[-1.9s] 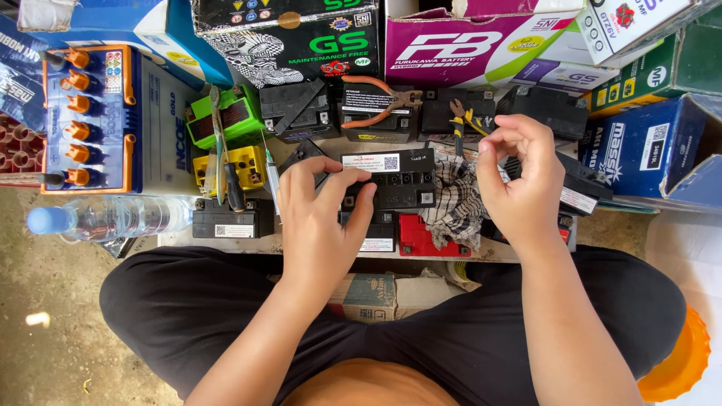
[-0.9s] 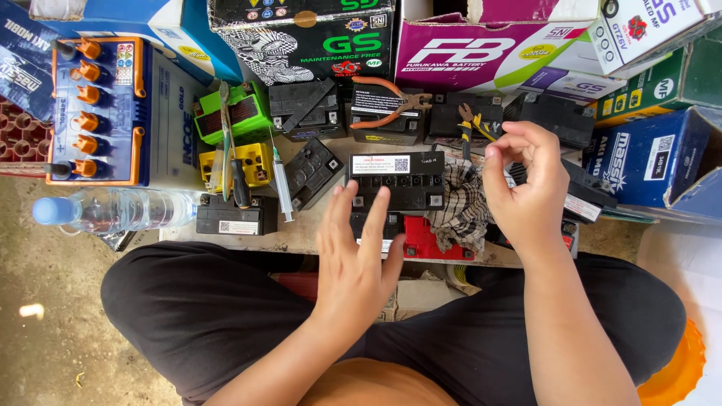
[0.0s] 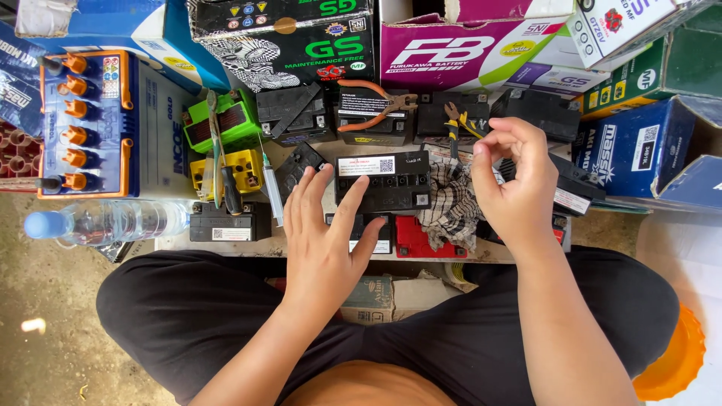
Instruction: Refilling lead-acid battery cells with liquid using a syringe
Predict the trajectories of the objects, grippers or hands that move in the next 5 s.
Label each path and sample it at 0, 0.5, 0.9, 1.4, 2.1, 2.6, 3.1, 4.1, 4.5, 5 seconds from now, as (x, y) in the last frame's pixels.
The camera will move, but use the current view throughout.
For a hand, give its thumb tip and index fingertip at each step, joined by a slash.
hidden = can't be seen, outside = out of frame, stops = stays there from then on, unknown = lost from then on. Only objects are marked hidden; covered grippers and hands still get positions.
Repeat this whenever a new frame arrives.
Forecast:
left hand: (379, 219)/(364, 178) (371, 216)/(363, 178) (368, 216)/(362, 180) (370, 215)/(361, 183) (292, 181)/(290, 161) (289, 172)/(294, 149) (291, 167)/(294, 148) (366, 193)/(374, 163) (363, 195)/(369, 160) (354, 202)/(362, 178)
right hand: (480, 149)/(497, 123) (479, 150)/(497, 123) (475, 148)/(494, 123) (473, 149)/(489, 123) (437, 162)/(439, 141) (432, 163)/(435, 143) (432, 168)/(435, 146) stops

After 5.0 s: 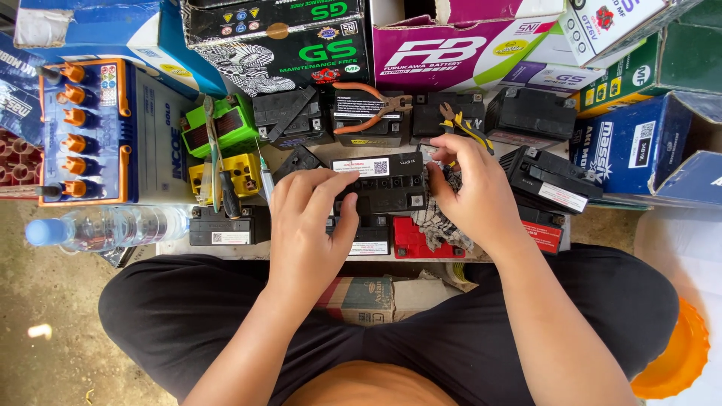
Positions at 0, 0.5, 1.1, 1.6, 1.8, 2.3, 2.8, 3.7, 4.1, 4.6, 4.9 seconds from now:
left hand: (352, 195)/(360, 171) (364, 198)/(368, 182) (362, 199)/(372, 183) (362, 198)/(374, 182) (361, 201)/(367, 169) (343, 202)/(330, 161) (291, 169)/(290, 151) (299, 158)/(303, 149) (378, 189)/(390, 182) (377, 184)/(390, 183) (375, 181)/(386, 179)

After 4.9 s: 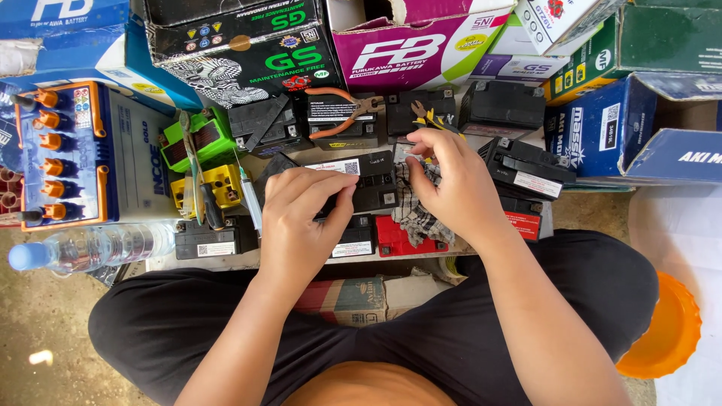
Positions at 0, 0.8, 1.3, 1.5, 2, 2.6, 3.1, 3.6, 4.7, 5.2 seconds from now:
left hand: (349, 183)/(358, 180) (346, 185)/(362, 167) (366, 181)/(381, 167) (349, 175)/(359, 160) (351, 185)/(361, 162) (341, 186)/(361, 170) (338, 191)/(361, 181) (351, 184)/(364, 161) (359, 177)/(362, 176) (346, 176)/(350, 176)

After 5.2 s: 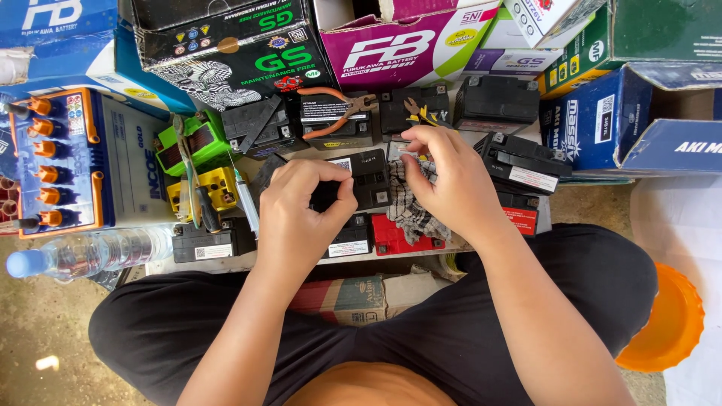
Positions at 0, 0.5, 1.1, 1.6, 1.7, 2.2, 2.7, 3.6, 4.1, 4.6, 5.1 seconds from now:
black plastic battery cover strip: (259, 124) (259, 124) (259, 124) (259, 124) (259, 124) (259, 124) (259, 124) (259, 124) (259, 124) (256, 119) (264, 161)
left hand: (343, 180)/(346, 179) (354, 182)/(366, 172) (353, 182)/(361, 171) (361, 180)/(363, 177) (361, 182)/(363, 179) (360, 182)/(362, 179) (345, 188)/(365, 178) (346, 192)/(362, 172) (267, 152)/(257, 119) (265, 145)/(261, 123) (298, 187)/(281, 132)
right hand: (406, 155)/(404, 135) (406, 156)/(404, 135) (409, 156)/(407, 135) (411, 156)/(407, 136) (411, 157)/(408, 137) (412, 156)/(408, 136) (411, 155)/(407, 136) (404, 160)/(402, 141) (407, 161)/(404, 139) (407, 162)/(404, 142) (411, 154)/(419, 129)

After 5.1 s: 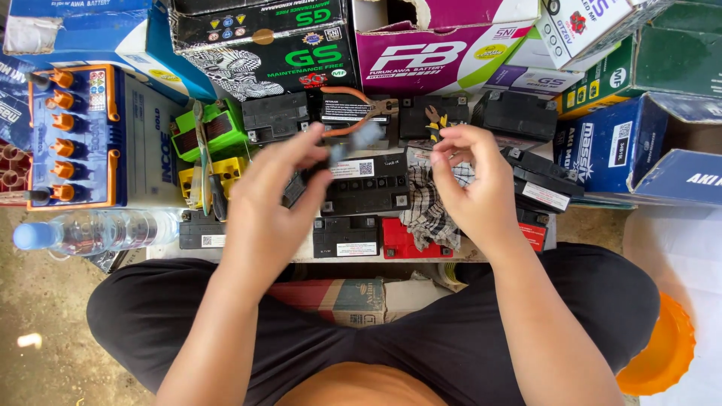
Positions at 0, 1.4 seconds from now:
black plastic battery cover strip: (342, 147) (360, 186)
left hand: (326, 180)/(318, 125) (337, 194)/(329, 144)
right hand: (435, 157)/(446, 133) (397, 188)/(406, 154)

